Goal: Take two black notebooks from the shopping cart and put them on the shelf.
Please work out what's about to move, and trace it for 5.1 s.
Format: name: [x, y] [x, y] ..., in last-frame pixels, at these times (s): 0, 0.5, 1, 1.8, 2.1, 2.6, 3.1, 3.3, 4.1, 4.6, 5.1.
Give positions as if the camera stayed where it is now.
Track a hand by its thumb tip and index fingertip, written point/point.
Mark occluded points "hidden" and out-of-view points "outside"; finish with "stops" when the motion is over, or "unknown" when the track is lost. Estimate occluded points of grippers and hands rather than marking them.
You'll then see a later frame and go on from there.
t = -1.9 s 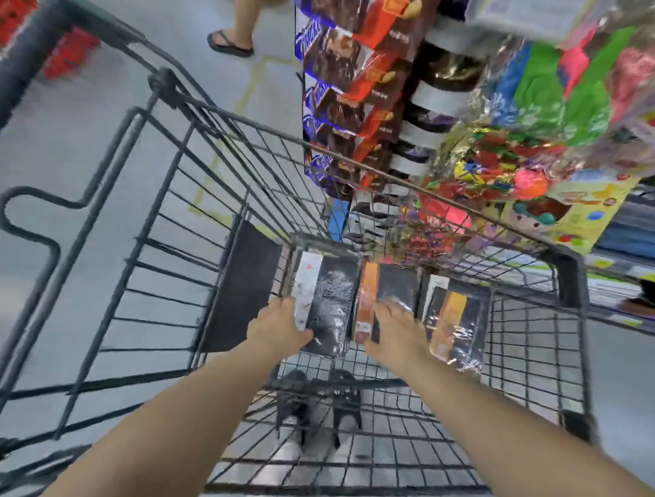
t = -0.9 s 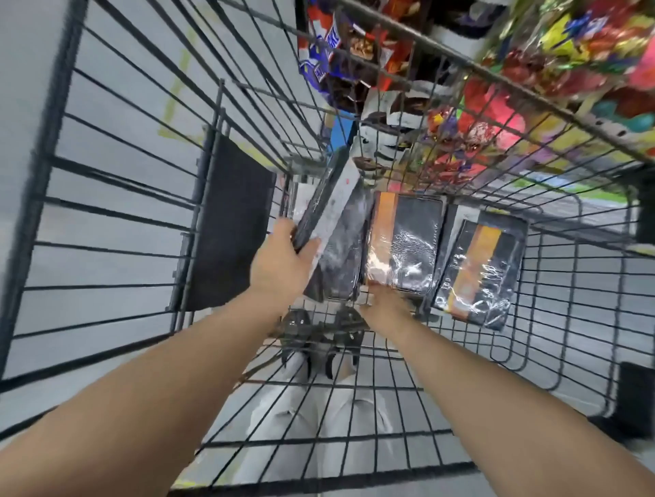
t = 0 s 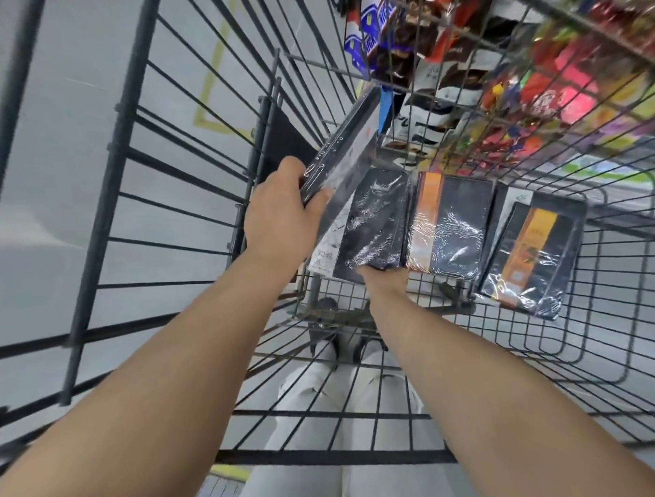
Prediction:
black notebook with white band: [343, 154] [371, 144] outside outside outside outside outside outside outside outside outside
black notebook with white band: [363, 220] [425, 264] outside outside outside outside outside outside hidden hidden hidden
left hand: [326, 180]/[301, 177] [344, 135]/[304, 133] outside outside outside outside outside outside outside outside outside
right hand: [356, 266]/[382, 271] [436, 261]/[437, 256] outside outside outside outside outside outside outside outside outside

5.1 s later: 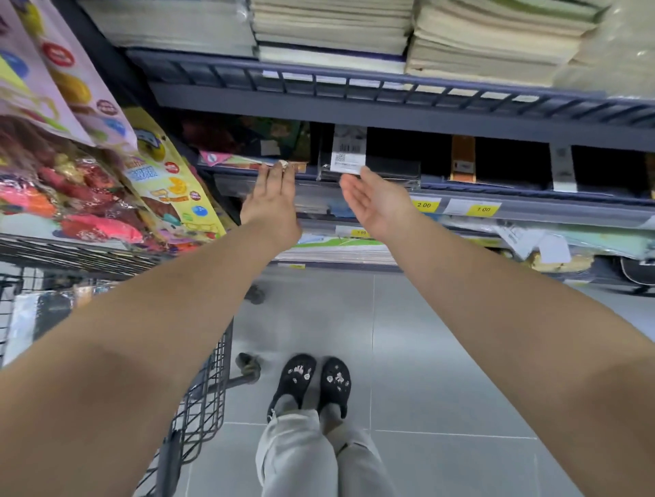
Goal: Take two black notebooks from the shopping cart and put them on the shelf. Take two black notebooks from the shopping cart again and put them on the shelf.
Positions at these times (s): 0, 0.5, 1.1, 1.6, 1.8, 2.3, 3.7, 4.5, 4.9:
black notebook with white band: [41, 318] [41, 318] [41, 318] [41, 318] [41, 318] [41, 318] [51, 333] [9, 296] outside
left hand: [295, 219]/[284, 161] [288, 249]/[272, 191] [110, 417]/[44, 358] outside outside outside outside outside outside
right hand: [359, 171]/[350, 175] [328, 210]/[341, 204] [237, 358]/[213, 294] outside/[10, 496] outside outside [56, 398]/[96, 387] [27, 375]/[62, 388] outside

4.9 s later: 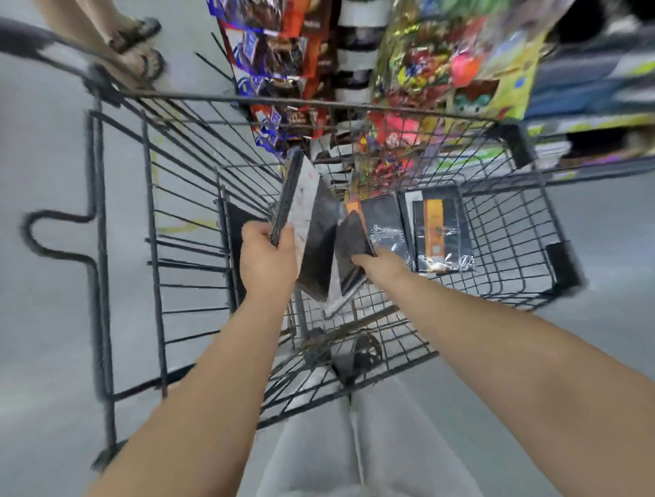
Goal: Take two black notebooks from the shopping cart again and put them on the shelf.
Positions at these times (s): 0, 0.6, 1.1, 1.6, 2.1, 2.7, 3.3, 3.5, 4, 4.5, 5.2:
black notebook with white band: [307, 223] [529, 175] outside outside [634, 123] [625, 115] [637, 95] [654, 79] outside outside outside
black notebook with white band: [350, 261] outside outside outside outside outside outside outside hidden hidden hidden
left hand: [285, 220]/[269, 229] [507, 155]/[484, 184] outside outside [622, 108]/[605, 126] [597, 114]/[602, 123] [610, 113]/[603, 124] [623, 107]/[610, 116] [604, 55]/[599, 67] [567, 87]/[560, 40] [596, 96]/[577, 58]
right hand: [350, 254]/[361, 256] outside/[651, 240] outside outside outside outside [654, 84]/[645, 104] outside outside outside [651, 83]/[637, 68]

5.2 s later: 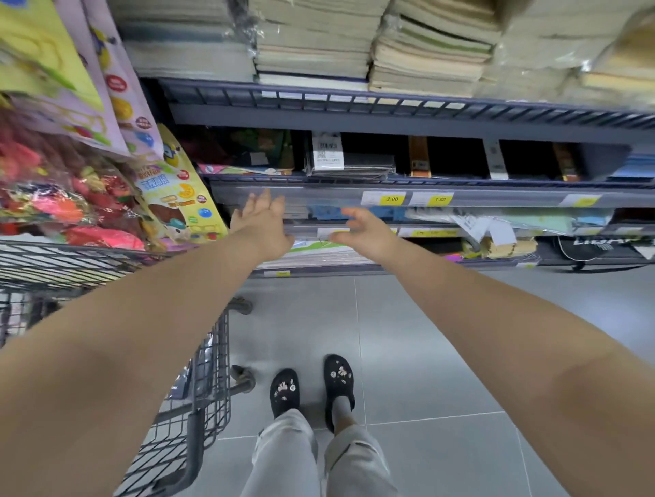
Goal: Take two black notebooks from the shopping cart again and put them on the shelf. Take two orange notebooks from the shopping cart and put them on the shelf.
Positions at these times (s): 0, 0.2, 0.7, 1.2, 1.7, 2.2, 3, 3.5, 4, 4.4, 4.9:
black notebook with orange band: [104, 342] [104, 342] [104, 342] [104, 342] [104, 342] [104, 342] [104, 339] [52, 333] outside outside outside
black notebook with orange band: hidden hidden hidden hidden hidden hidden hidden [111, 336] [101, 338] [71, 347] [6, 406]
left hand: [289, 235]/[279, 192] [279, 263]/[272, 212] [216, 469]/[178, 408] outside outside outside [91, 364]/[81, 362] [31, 353]/[15, 354] outside outside outside
right hand: [327, 234]/[340, 210] [328, 276]/[341, 227] [317, 429]/[307, 357] outside/[143, 494] outside [12, 396]/[57, 330] [106, 361]/[136, 343] [96, 364]/[132, 339] [73, 375]/[126, 347] [60, 374]/[87, 377] outside/[19, 438]

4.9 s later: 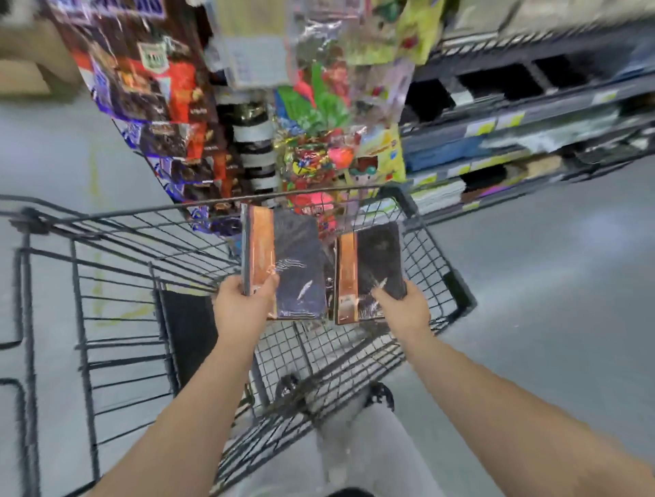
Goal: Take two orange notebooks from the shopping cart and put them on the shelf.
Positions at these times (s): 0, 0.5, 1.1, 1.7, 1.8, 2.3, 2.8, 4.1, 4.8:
black notebook with orange band: [285, 263] [497, 258] [598, 214] [572, 155] [565, 149] [542, 134] [534, 142] [568, 76] [550, 73]
black notebook with orange band: [368, 274] [581, 271] outside [628, 133] [612, 123] [536, 93] [529, 87] hidden hidden
left hand: [273, 272]/[265, 278] [478, 260]/[457, 269] [574, 216]/[561, 218] [551, 161]/[542, 170] [546, 157]/[536, 167] [527, 144]/[514, 156] [520, 154]/[508, 167] [510, 127]/[490, 118] [511, 137]/[492, 106]
right hand: [374, 288]/[382, 290] [581, 289]/[590, 293] outside [638, 142]/[641, 144] [622, 132]/[627, 132] [552, 97]/[547, 104] [534, 105]/[534, 107] [557, 96]/[562, 99] [540, 96]/[541, 94]

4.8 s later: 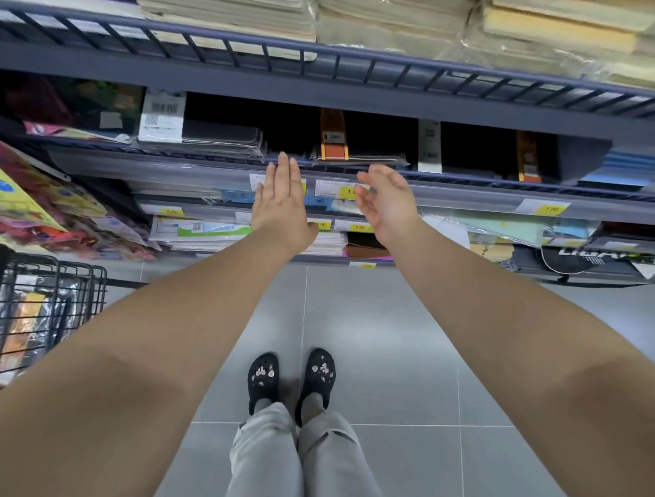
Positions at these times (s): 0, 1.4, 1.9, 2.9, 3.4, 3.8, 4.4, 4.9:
left hand: [310, 220]/[287, 158] [16, 471]/outside outside outside outside outside outside outside
right hand: [369, 170]/[368, 168] [128, 385]/[87, 303] outside outside outside outside outside outside

